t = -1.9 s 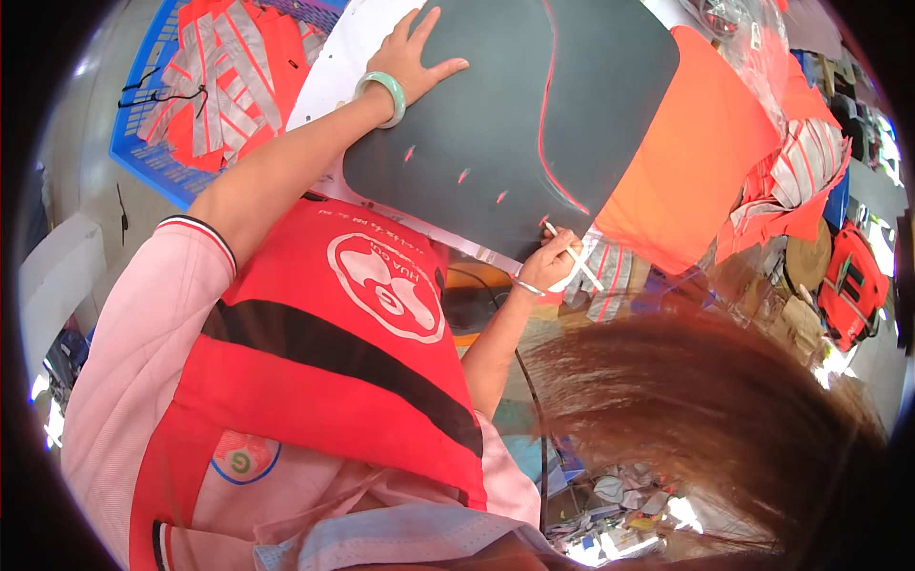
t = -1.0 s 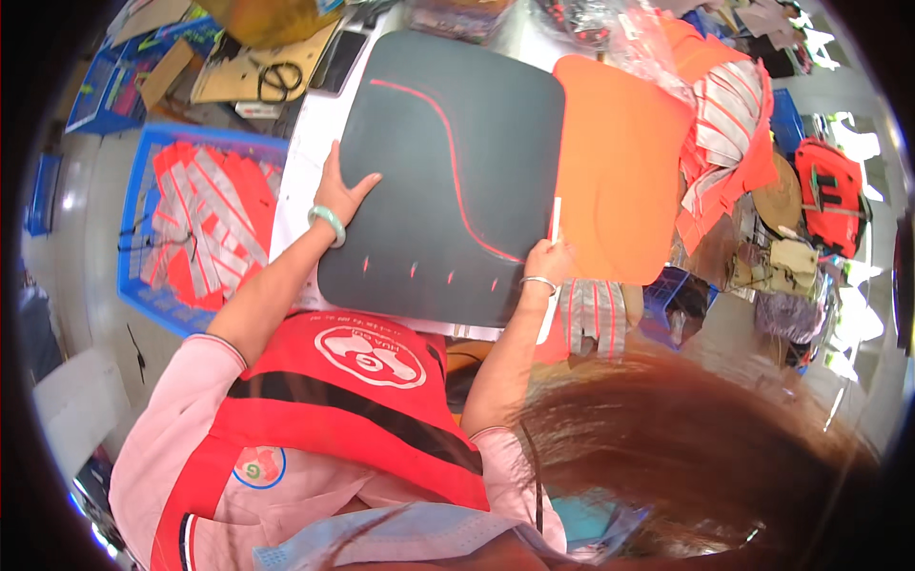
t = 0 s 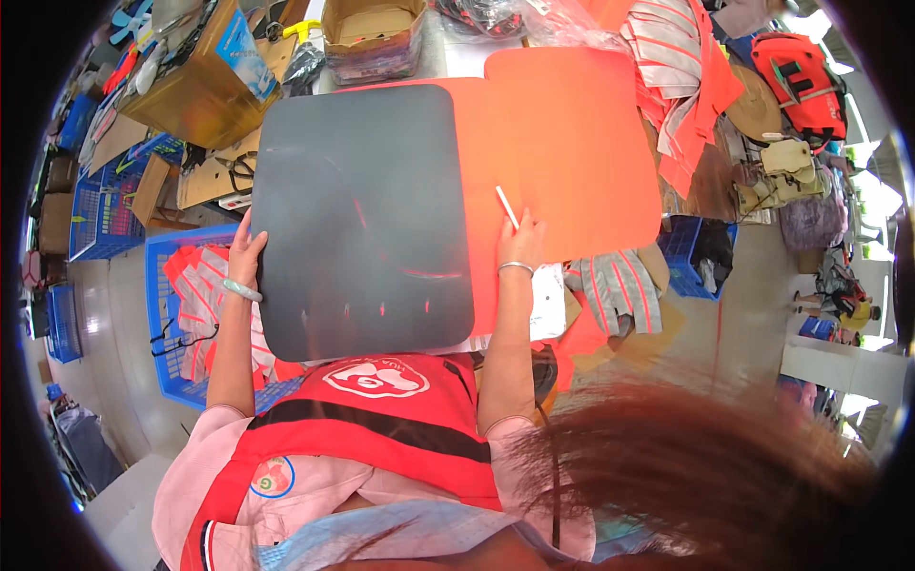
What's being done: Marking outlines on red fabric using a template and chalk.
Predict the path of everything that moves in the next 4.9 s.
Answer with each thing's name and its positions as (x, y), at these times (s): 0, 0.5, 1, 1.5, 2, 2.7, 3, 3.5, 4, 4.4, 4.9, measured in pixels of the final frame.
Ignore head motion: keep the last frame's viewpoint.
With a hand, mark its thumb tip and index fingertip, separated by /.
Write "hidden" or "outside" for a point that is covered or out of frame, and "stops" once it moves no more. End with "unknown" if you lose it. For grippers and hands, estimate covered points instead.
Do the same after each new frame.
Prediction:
dark gray slotted template: (363, 221) (365, 219) (364, 219) (378, 211) (405, 210) (403, 211) (408, 210) (417, 232) (418, 235) (425, 232) (417, 235)
white chalk pencil: (508, 208) (501, 206) (511, 204) (524, 152) (658, 134) (656, 138) (553, 215) (524, 250) stops
red-orange fabric panel: (479, 207) (482, 206) (481, 208) (503, 188) (573, 150) (572, 148) stops
left hand: (267, 234)/(254, 206) (266, 235)/(254, 210) (266, 238)/(255, 213) (282, 235)/(270, 208) (312, 239)/(298, 218) (306, 240)/(290, 224) (313, 236)/(294, 215) (329, 222)/(310, 200) (333, 221)/(314, 200) unknown
right hand: (510, 221)/(529, 210) (510, 224)/(514, 210) (514, 218)/(515, 212) (528, 167)/(531, 166) (657, 148)/(659, 146) (649, 147)/(654, 141) (548, 214)/(542, 217) (526, 262)/(535, 246) stops

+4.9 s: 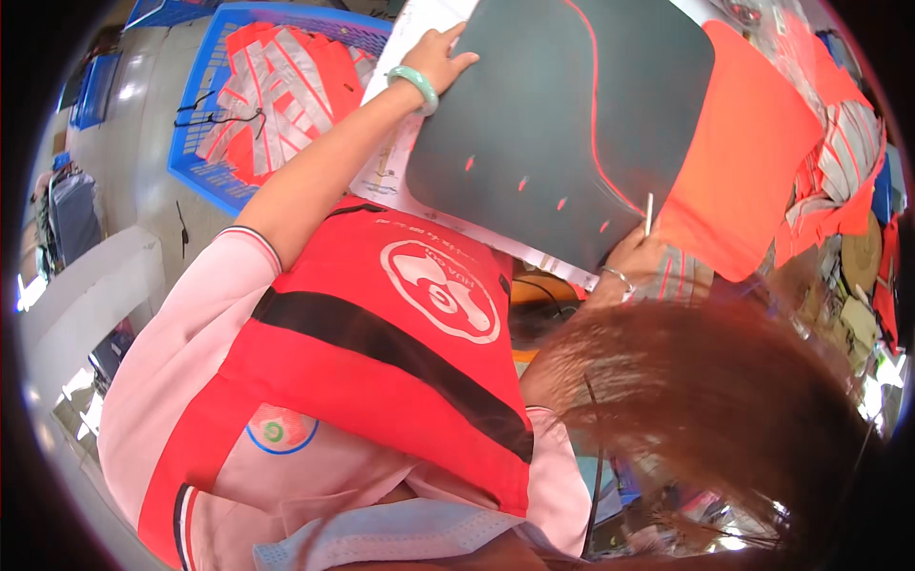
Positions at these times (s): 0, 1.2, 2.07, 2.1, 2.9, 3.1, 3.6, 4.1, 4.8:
dark gray slotted template: (562, 126) (570, 91) (573, 122) (572, 122) (571, 120) (570, 123) (570, 120) (570, 115) (571, 105)
white chalk pencil: (649, 216) hidden (627, 264) (626, 263) (594, 241) (592, 243) (563, 226) (567, 221) (504, 198)
left hand: (476, 59)/(463, 27) (506, 80)/(464, 38) (511, 74)/(465, 22) (511, 73)/(466, 21) (516, 83)/(487, 29) stops
right hand: (644, 228)/(659, 220) (645, 238)/(661, 226) (623, 244)/(617, 237) (622, 243)/(616, 236) (585, 218)/(576, 215) (582, 214)/(578, 211) (547, 202)/(542, 197) (543, 198)/(539, 197) (489, 172)/(486, 170)

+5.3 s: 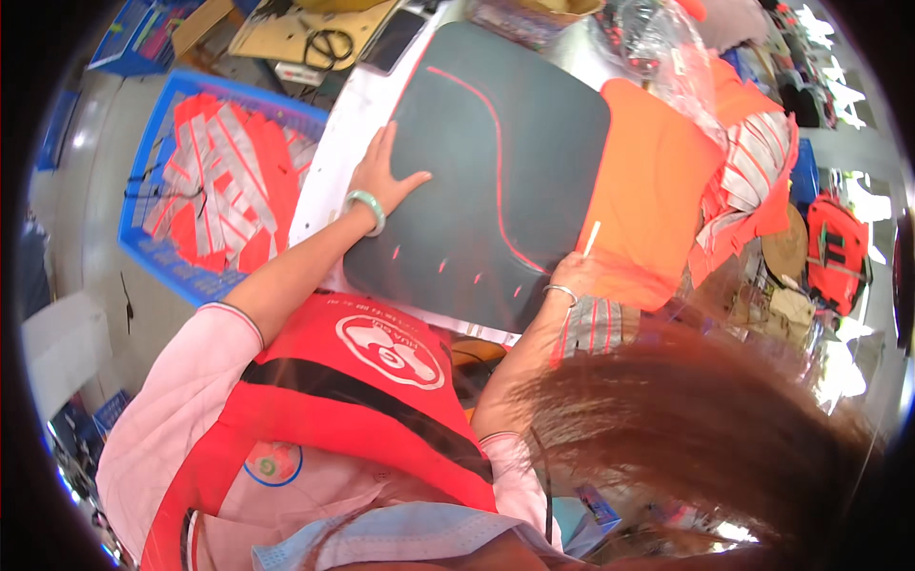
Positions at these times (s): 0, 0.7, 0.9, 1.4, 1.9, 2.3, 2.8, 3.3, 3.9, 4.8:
dark gray slotted template: (479, 178) (490, 172) (460, 169) (421, 164) (435, 156) (471, 175) (470, 178) (470, 180) (474, 212) (472, 202)
white chalk pencil: (590, 240) (567, 232) (571, 229) (570, 224) (600, 213) (701, 234) (690, 238) (607, 248) (555, 281) (556, 273)
red-orange fabric panel: (470, 141) (543, 203) (558, 218) (542, 212) (564, 206) (636, 204) (629, 203) (643, 203) stops
left hand: (426, 174)/(393, 126) (401, 153)/(399, 109) (365, 130)/(364, 87) (317, 131)/(313, 93) (327, 138)/(328, 99) (370, 164)/(360, 128) (367, 166)/(356, 130) (369, 159)/(358, 125) (391, 150)/(385, 116) (394, 145)/(391, 111)
right hand: (579, 258)/(588, 248) (564, 247)/(578, 239) (565, 241)/(581, 237) (561, 234)/(575, 233) (600, 221)/(602, 220) (695, 241)/(699, 239) (687, 243)/(689, 239) (600, 244)/(598, 239) (555, 286)/(568, 276) (556, 281)/(568, 270)

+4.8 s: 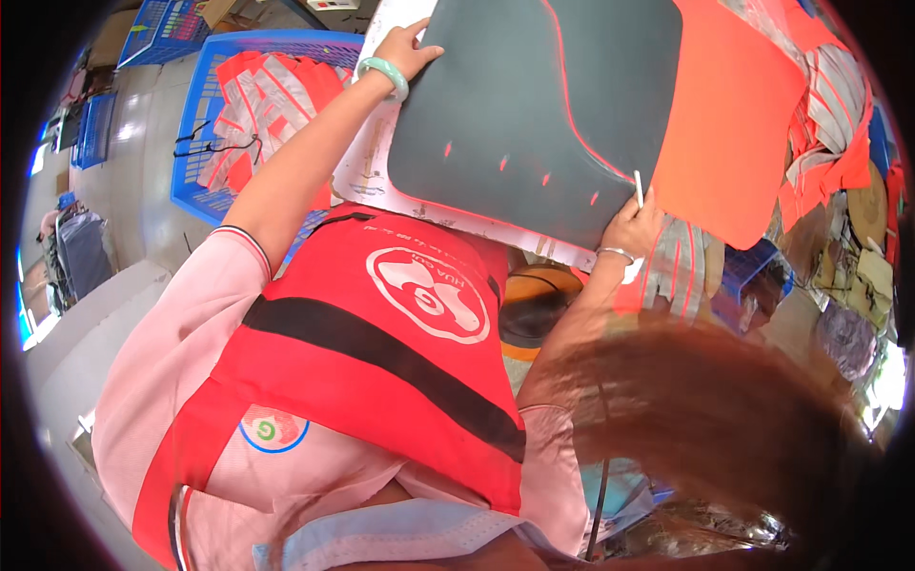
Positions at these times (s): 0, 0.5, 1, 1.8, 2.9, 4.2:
dark gray slotted template: (536, 103) (543, 102) (530, 73) (552, 81) (538, 78) (535, 85)
white chalk pencil: (639, 190) (644, 195) (602, 172) (624, 187) (508, 176) (545, 203)
left hand: (441, 49)/(434, 18) (448, 56)/(434, 24) (414, 59)/(399, 33) (457, 63)/(424, 31) (485, 68)/(454, 26) (485, 72)/(453, 31)
right hand: (639, 198)/(652, 187) (643, 201)/(655, 192) (608, 186)/(618, 179) (627, 198)/(640, 189) (488, 159)/(486, 157) (526, 178)/(526, 177)

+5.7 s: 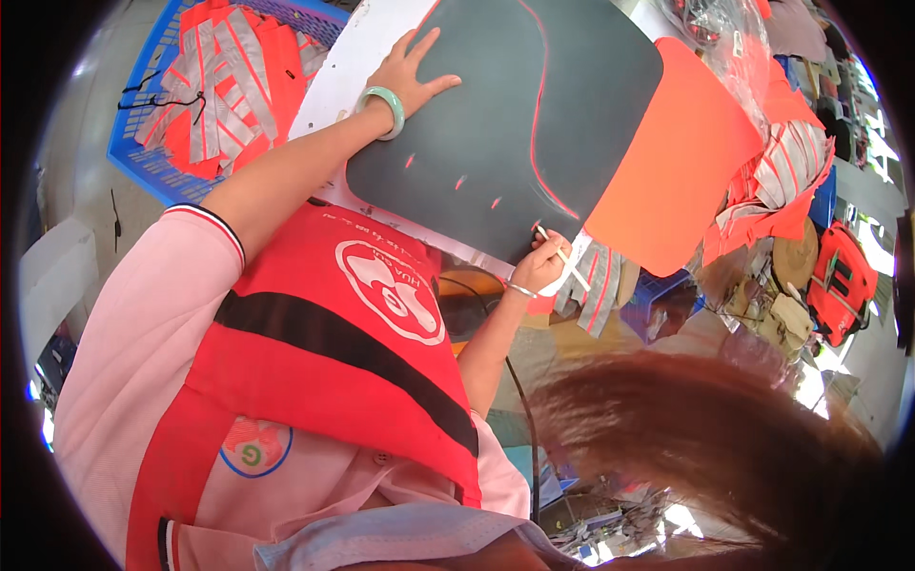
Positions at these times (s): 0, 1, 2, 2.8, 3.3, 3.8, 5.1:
dark gray slotted template: (506, 121) (503, 102) (474, 83) (476, 79) (488, 89) (491, 87) (507, 116)
white chalk pencil: (563, 258) (599, 194) (587, 167) (596, 153) (721, 216) (714, 217) (573, 224)
red-orange fabric panel: (426, 17) (426, 17) (619, 159) (615, 158) (683, 169) (671, 159) (676, 160)
left hand: (456, 81)/(435, 32) (445, 83)/(426, 34) (361, 33)/(361, 11) (357, 35)/(357, 10) (374, 51)/(371, 25) (370, 53)/(368, 26) (406, 50)/(400, 18)
right hand: (561, 238)/(549, 234) (588, 212)/(595, 209) (581, 178)/(604, 184) (596, 167)/(598, 171) (716, 224)/(718, 225) (708, 225)/(710, 228) (574, 233)/(585, 223)

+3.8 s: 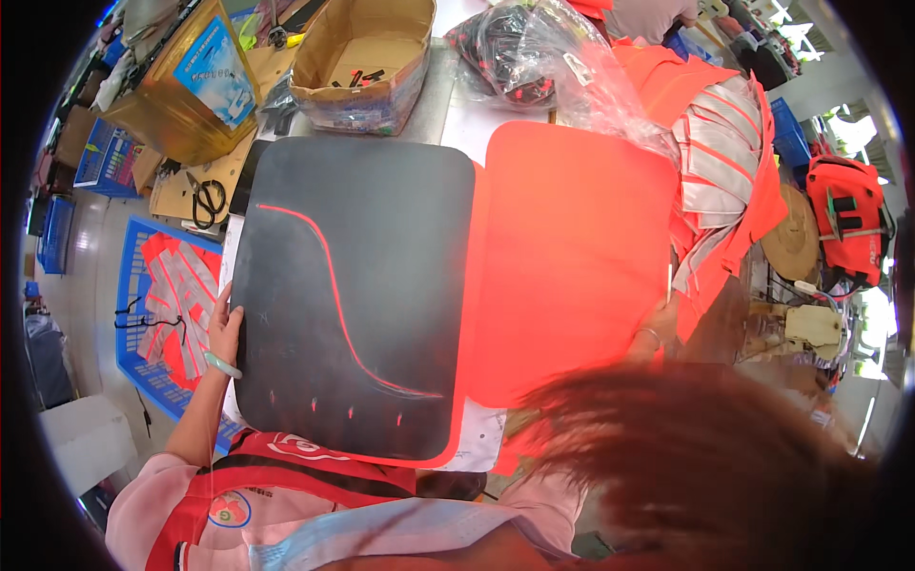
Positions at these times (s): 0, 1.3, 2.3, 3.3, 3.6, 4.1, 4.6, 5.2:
dark gray slotted template: (355, 293) (348, 332) (351, 334) (346, 316) (349, 318) (349, 311) (350, 309) (360, 326)
white chalk pencil: (669, 283) (464, 404) (472, 403) (482, 398) (491, 396) (484, 399) (479, 407) (476, 405)
red-orange fabric panel: (572, 264) (541, 289) stops
left hand: (239, 309)/(233, 282) (260, 298)/(249, 267) (272, 299)/(258, 267) (283, 303)/(270, 270) (282, 307)/(269, 273) (280, 308)/(266, 273) (293, 311)/(267, 280) (294, 315)/(262, 275)
right hand: (666, 297)/(670, 297) (466, 413)/(477, 398) (467, 412)/(480, 401) (480, 414)/(490, 400) (485, 416)/(495, 402) (484, 415)/(495, 401) (479, 419)/(489, 405) (474, 417)/(485, 404)

